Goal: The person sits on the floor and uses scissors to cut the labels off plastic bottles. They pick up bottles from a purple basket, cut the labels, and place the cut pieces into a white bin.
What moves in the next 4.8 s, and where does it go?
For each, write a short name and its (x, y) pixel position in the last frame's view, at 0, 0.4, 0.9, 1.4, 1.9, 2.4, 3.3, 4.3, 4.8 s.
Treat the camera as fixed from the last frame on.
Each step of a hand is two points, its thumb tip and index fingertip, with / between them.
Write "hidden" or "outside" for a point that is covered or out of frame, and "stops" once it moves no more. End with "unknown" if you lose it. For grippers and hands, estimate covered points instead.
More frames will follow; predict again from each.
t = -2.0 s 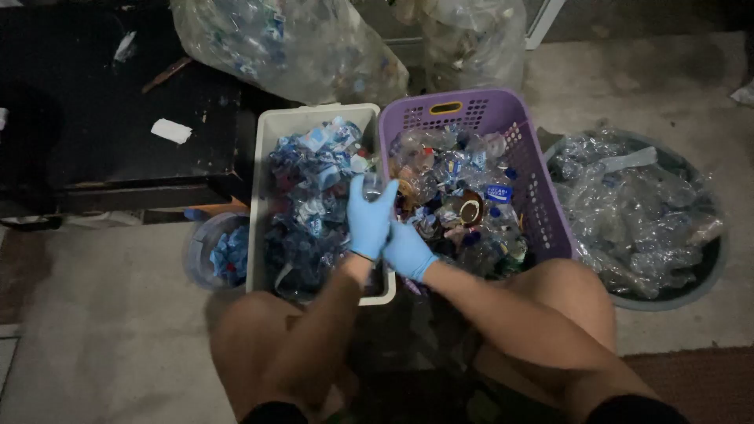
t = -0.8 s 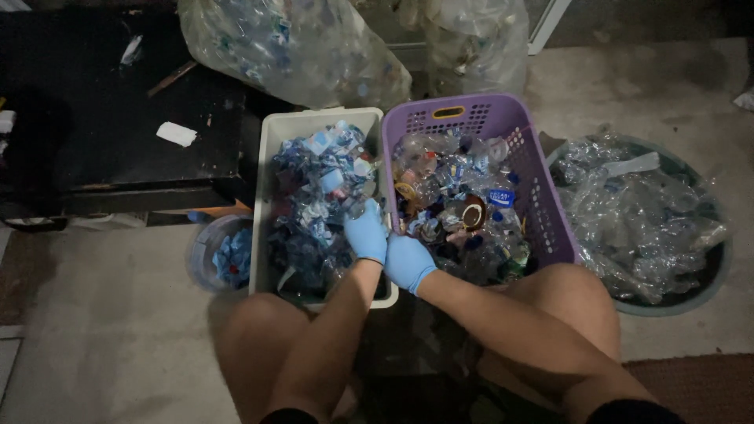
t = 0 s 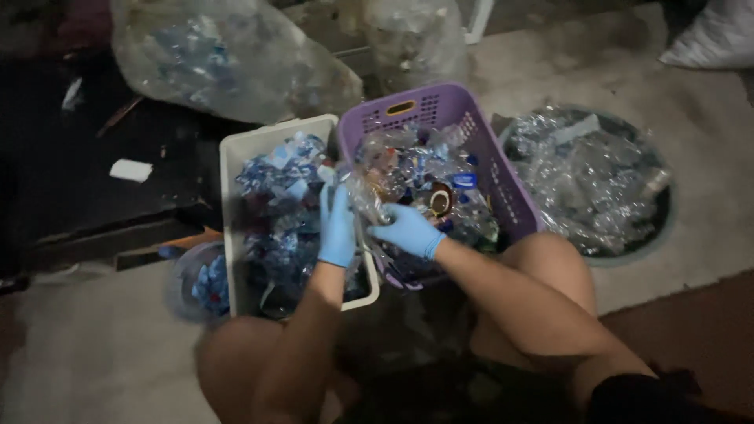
clear crumpled plastic bottle: (365, 197) (477, 143) (580, 162) (586, 167) hidden hidden hidden hidden hidden
clear bottle with blue neck: hidden hidden hidden hidden hidden hidden (443, 152) (355, 213) (324, 196)
blue and yellow bottle label: hidden hidden hidden hidden hidden hidden hidden (357, 200) (317, 173)
left hand: (345, 185)/(332, 177) (400, 239)/(389, 220) (412, 246)/(412, 239) (408, 250)/(409, 237) (412, 247)/(411, 240) (415, 246)/(413, 236) (409, 242)/(406, 228) (337, 202)/(333, 184) (300, 173)/(311, 175)
right hand: (367, 235)/(377, 218) (464, 171)/(475, 163) (590, 151)/(598, 155) (587, 169)/(608, 162) (560, 133)/(559, 126) (447, 188)/(451, 182) (431, 181)/(442, 169) (355, 232)/(359, 198) (367, 240)/(374, 223)

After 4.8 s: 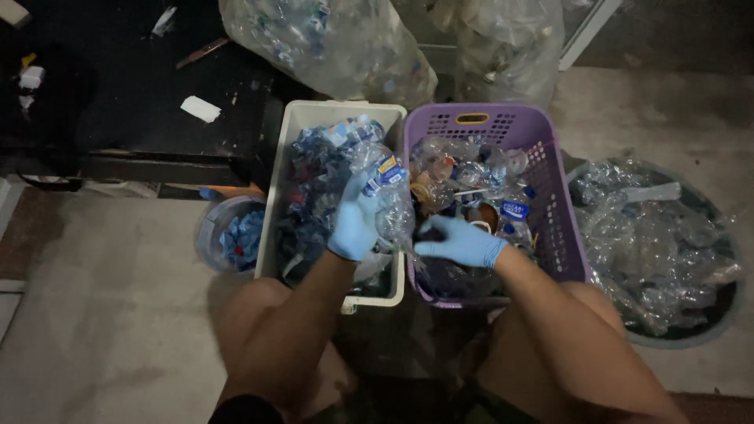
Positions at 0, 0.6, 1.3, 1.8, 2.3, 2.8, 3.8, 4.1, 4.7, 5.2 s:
clear bottle with blue neck: (386, 198) (374, 190) (360, 177) (364, 172) (368, 173) (364, 172) (361, 172) (391, 192) (423, 209) (419, 213)
blue and yellow bottle label: (386, 173) (373, 168) (358, 159) (369, 158) (375, 162) (369, 160) (367, 161) (400, 184) (424, 196) (420, 198)
dark-handled scissors: (417, 269) (419, 265) (434, 219) (431, 221) (430, 222) (431, 225) (418, 270) (422, 278) stops
left hand: (371, 168)/(380, 173) (352, 161)/(371, 159) (350, 158)/(356, 146) (361, 176)/(352, 157) (370, 185)/(353, 146) (379, 178)/(369, 161) (353, 186)/(354, 173) (387, 175)/(372, 163) (426, 213)/(415, 200) (413, 211)/(411, 204)
right hand: (411, 250)/(420, 234) (424, 292)/(430, 277) (431, 229)/(428, 192) (427, 230)/(416, 220) (426, 233)/(416, 221) (423, 241)/(417, 222) (428, 277)/(432, 277) (419, 198)/(417, 190) (424, 193)/(426, 194) (425, 206)/(423, 213)

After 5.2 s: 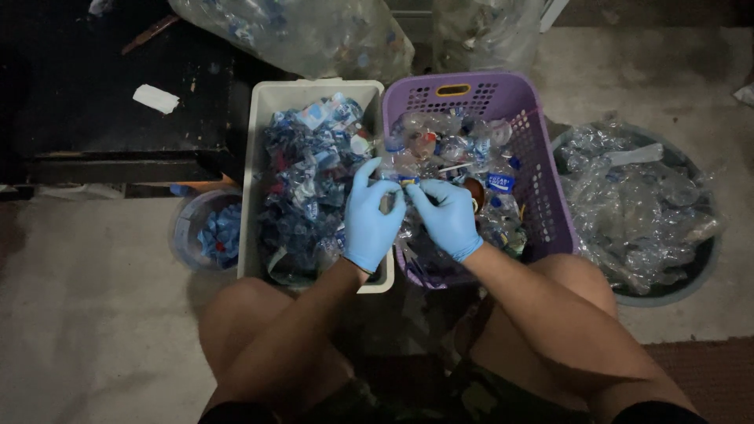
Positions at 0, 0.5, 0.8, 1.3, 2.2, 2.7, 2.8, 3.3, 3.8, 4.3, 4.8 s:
blue and yellow bottle label: (404, 183) (406, 180) (409, 176) (413, 176) (417, 187) (410, 190) (409, 190) (407, 209) (409, 194) (402, 186) (399, 187)
left hand: (398, 196)/(395, 189) (392, 187)/(391, 186) (385, 181)/(386, 177) (383, 183)/(384, 179) (400, 192)/(398, 189) (404, 194)/(397, 199) (403, 196)/(395, 200) (400, 203)/(399, 211) (409, 193)/(395, 193) (404, 191)/(393, 192) (400, 185)/(392, 182)
right hand: (410, 190)/(408, 198) (414, 186)/(411, 192) (418, 182)/(417, 185) (422, 181)/(421, 187) (415, 185)/(422, 161) (418, 181)/(422, 184) (419, 182)/(421, 185) (418, 181)/(416, 184) (429, 172)/(431, 163) (408, 203)/(411, 164) (407, 199)/(414, 182)

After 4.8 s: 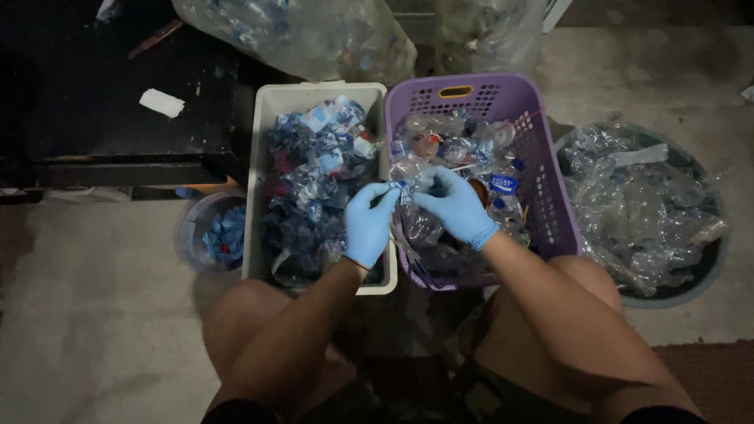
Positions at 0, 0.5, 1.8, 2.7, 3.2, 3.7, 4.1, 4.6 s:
clear bottle with blue neck: (416, 196) (412, 189) (417, 181) (383, 215) (378, 209) (374, 206) (381, 207) (493, 151)
blue and yellow bottle label: (401, 188) (399, 183) (324, 170) hidden hidden hidden hidden hidden
left hand: (401, 186)/(393, 184) (391, 185)/(386, 186) (311, 158)/(321, 162) (389, 176)/(373, 170) (381, 178)/(368, 179) (367, 179)/(355, 177) (368, 176)/(361, 176) (411, 184)/(408, 170)
right hand: (408, 201)/(415, 183) (406, 198)/(414, 155) (418, 197)/(429, 164) (368, 277)/(384, 219) (380, 245)/(382, 233) (393, 230)/(390, 209) (396, 233)/(394, 205) (482, 192)/(500, 173)

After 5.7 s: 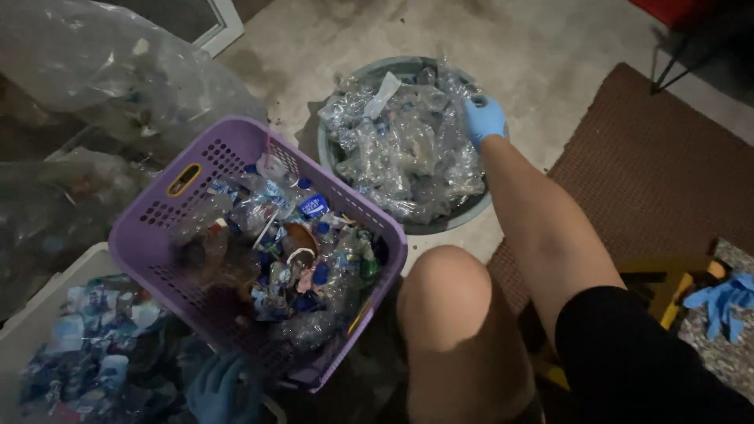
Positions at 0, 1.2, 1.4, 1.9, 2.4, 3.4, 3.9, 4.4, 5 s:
dark-handled scissors: (285, 374) (285, 374) (285, 374) (285, 374) (285, 374) (285, 374) (276, 363) (249, 373) outside
small clear bottle with red label: (216, 233) (216, 233) (216, 233) (216, 233) (204, 242) outside outside outside outside
left hand: (256, 373)/(244, 357) (274, 386)/(262, 368) (282, 398)/(269, 398) (281, 408)/(266, 400) (254, 406)/(237, 396) outside outside outside outside
right hand: (465, 101)/(466, 103) (297, 249)/(286, 228) (277, 283)/(277, 266) (216, 234)/(239, 223) (207, 253)/(232, 240) (298, 379)/(290, 367) (303, 375)/(289, 356) (262, 386)/(240, 375) outside

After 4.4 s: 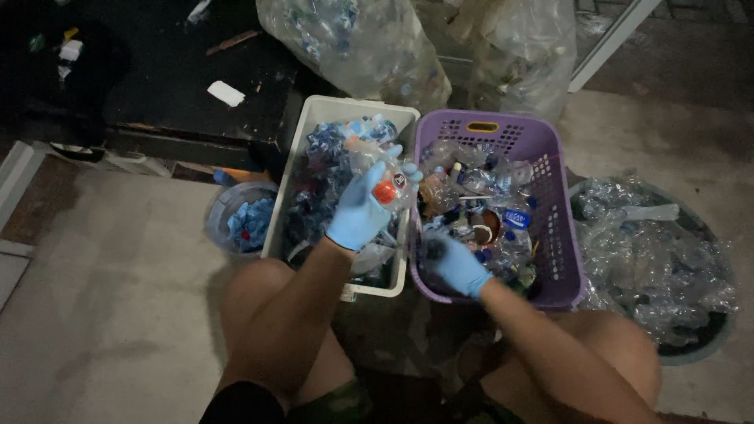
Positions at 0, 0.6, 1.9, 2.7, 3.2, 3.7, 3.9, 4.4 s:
dark-handled scissors: (429, 250) (443, 241) (433, 246) (430, 252) (419, 273) stops
small clear bottle with red label: (379, 178) (379, 177) (383, 177) (360, 168) (372, 179) (381, 179) (401, 189) (447, 187)
left hand: (384, 164)/(400, 152) (380, 165)/(399, 154) (374, 161)/(406, 159) (339, 142)/(368, 141) (358, 147)/(384, 151) (374, 155)/(384, 158) (399, 170)/(395, 169) (447, 217)/(433, 187)
right hand: (425, 264)/(422, 245) (443, 260)/(430, 246) (430, 265)/(423, 254) (440, 271)/(437, 256) (421, 282)/(427, 282) (430, 280)/(439, 280) (428, 231)/(428, 229) (462, 201)/(461, 201)

